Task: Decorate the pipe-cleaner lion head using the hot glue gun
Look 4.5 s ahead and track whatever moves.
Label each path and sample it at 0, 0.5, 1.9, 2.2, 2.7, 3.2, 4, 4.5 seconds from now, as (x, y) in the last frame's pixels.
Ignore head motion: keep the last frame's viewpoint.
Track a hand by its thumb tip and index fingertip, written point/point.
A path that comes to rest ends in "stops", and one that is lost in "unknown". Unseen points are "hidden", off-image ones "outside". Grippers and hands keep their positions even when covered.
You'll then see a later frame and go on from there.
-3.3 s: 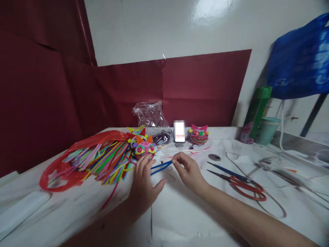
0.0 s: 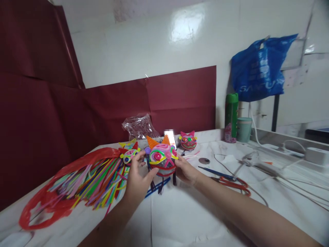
pipe-cleaner lion head with orange ears: (163, 158) (161, 165) (160, 167) (161, 167) (160, 166) (159, 160) (155, 154) (145, 158)
left hand: (154, 167)/(145, 154) (150, 165)/(152, 167) (151, 168)/(153, 169) (151, 168)/(152, 169) (149, 167)/(152, 169) (156, 170)/(152, 157) (158, 170)/(145, 153) (130, 159)/(139, 155)
right hand: (174, 162)/(164, 152) (169, 167)/(163, 157) (168, 170)/(163, 159) (169, 171)/(163, 158) (168, 169)/(163, 156) (167, 171)/(164, 151) (164, 164)/(163, 149) (166, 161)/(161, 157)

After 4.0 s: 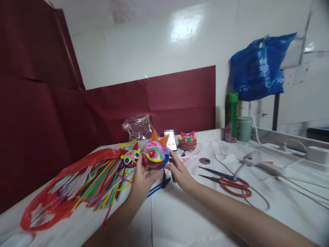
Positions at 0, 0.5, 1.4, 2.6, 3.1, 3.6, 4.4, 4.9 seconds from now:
pipe-cleaner lion head with orange ears: (155, 154) (145, 159) (155, 163) (162, 155) (165, 151) (163, 153) (147, 161) (154, 166)
left hand: (159, 170)/(145, 154) (130, 160)/(139, 156) (140, 161)/(149, 159) (155, 169)/(154, 175) (153, 169)/(150, 179) (157, 171)/(150, 158) (136, 160)/(144, 157) (142, 162)/(152, 159)
right hand: (165, 165)/(163, 149) (166, 161)/(161, 157) (164, 171)/(160, 156) (168, 159)/(169, 151) (172, 152)/(171, 152) (168, 156)/(170, 150) (164, 166)/(161, 162) (161, 170)/(159, 160)

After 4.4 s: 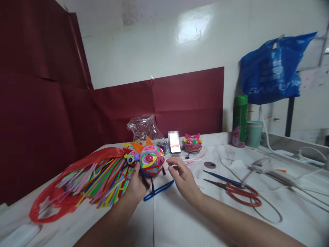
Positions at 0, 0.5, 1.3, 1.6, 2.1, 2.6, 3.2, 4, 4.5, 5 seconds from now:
pipe-cleaner lion head with orange ears: (151, 161) (158, 166) (161, 160) (166, 155) (164, 161) (157, 174) (168, 153) (161, 160) (156, 157) (154, 157)
left hand: (140, 159)/(148, 157) (146, 162)/(156, 160) (153, 172)/(152, 155) (149, 167)/(154, 157) (142, 157)/(144, 156) (147, 160)/(144, 164) (163, 169)/(165, 167) (160, 173)/(156, 153) (151, 168)/(152, 154) (150, 168)/(153, 156)
right hand: (168, 167)/(165, 163) (165, 171)/(163, 161) (166, 172)/(168, 155) (176, 164)/(171, 146) (173, 171)/(169, 152) (165, 185)/(161, 163) (174, 163)/(174, 147) (170, 170)/(166, 152) (175, 156)/(176, 156) (176, 157)/(175, 165)

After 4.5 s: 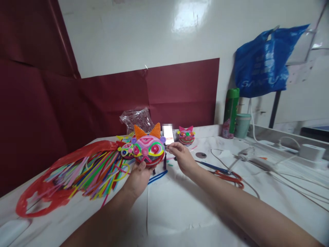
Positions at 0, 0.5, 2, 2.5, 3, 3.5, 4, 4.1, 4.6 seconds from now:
pipe-cleaner lion head with orange ears: (149, 150) (147, 149) (160, 146) (163, 144) (162, 146) (160, 147) (154, 158) stops
left hand: (144, 160)/(145, 146) (142, 160)/(146, 148) (161, 168)/(159, 166) (163, 170)/(163, 173) (162, 170)/(159, 173) (144, 156)/(138, 147) (133, 146)/(134, 144) (119, 142)/(121, 142) (139, 152)/(137, 146)
right hand: (168, 148)/(169, 148) (168, 149)/(167, 156) (171, 150)/(162, 142) (170, 147)/(167, 138) (169, 152)/(166, 141) (162, 158)/(167, 142) (157, 169)/(160, 151) stops

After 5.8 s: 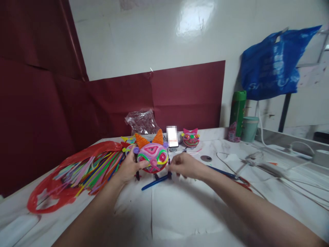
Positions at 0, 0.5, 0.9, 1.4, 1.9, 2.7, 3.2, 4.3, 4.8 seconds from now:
pipe-cleaner lion head with orange ears: (153, 157) (167, 169) (167, 167) (166, 172) (166, 170) (165, 169) (163, 153) (164, 151) (159, 158)
left hand: (149, 162)/(144, 147) (163, 174)/(157, 152) (163, 172)/(157, 150) (153, 157)/(148, 160) (153, 155)/(149, 158) (152, 155)/(149, 156) (150, 134)/(148, 135) (147, 132)/(143, 132) (143, 136)/(139, 135)
right hand: (164, 168)/(172, 172) (173, 149)/(173, 153) (172, 149)/(175, 153) (168, 153)/(174, 157) (170, 151)/(175, 157) (171, 150)/(172, 154) (171, 134)/(171, 137) (171, 127)/(173, 130) (169, 134)/(170, 139)

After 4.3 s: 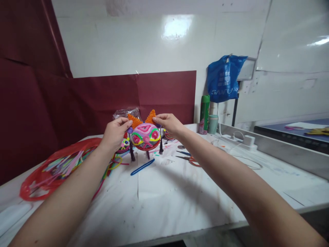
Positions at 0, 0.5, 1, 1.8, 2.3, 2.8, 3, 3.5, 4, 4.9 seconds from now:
pipe-cleaner lion head with orange ears: (145, 136) (142, 140) (140, 143) (151, 124) (143, 119) (140, 123) (139, 123) (127, 121) (133, 127) (141, 132)
left hand: (133, 123)/(131, 123) (131, 126)/(128, 126) (126, 125)/(124, 128) (139, 152)/(136, 147) (142, 142)/(137, 134) (140, 136)/(139, 123) (138, 136)/(136, 123) (127, 132)/(125, 121) (133, 137)/(132, 129) (142, 143)/(138, 132)
right hand: (150, 119)/(152, 122) (148, 124)/(150, 127) (145, 150)/(143, 135) (155, 128)/(155, 118) (148, 122)/(148, 114) (144, 125)/(144, 116) (142, 124)/(142, 116) (150, 136)/(154, 142) (148, 133)/(146, 133) (146, 139)/(145, 131)

